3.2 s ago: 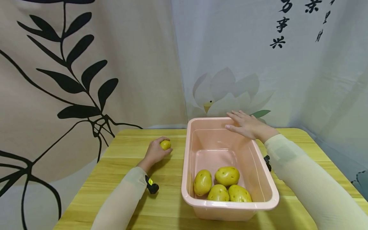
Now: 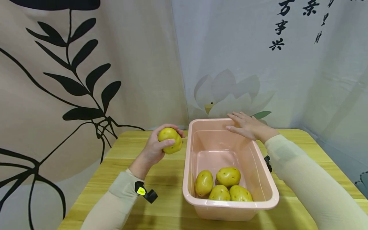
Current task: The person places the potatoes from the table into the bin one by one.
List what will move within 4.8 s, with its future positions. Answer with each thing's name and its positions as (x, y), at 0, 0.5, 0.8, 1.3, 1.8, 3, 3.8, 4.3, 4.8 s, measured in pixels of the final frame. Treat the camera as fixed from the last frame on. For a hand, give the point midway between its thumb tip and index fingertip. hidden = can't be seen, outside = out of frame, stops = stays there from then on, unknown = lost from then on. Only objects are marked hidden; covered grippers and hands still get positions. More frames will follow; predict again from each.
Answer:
yellow potato: (170, 141) (179, 139) (185, 138) (195, 138) (201, 141) (210, 145) (213, 155) (211, 162) (213, 167)
left hand: (174, 135) (183, 134) (191, 133) (203, 134) (209, 139) (219, 148) (220, 160) (218, 162) (220, 159)

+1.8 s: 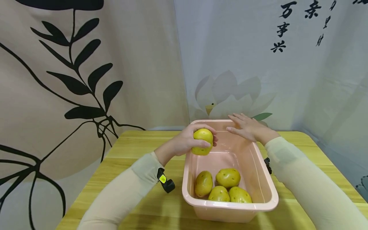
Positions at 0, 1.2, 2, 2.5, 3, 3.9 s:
yellow potato: (202, 142) (211, 146) (213, 156) (211, 162) (214, 167) (208, 162)
left hand: (210, 139) (219, 149) (221, 161) (219, 163) (220, 160) (222, 157)

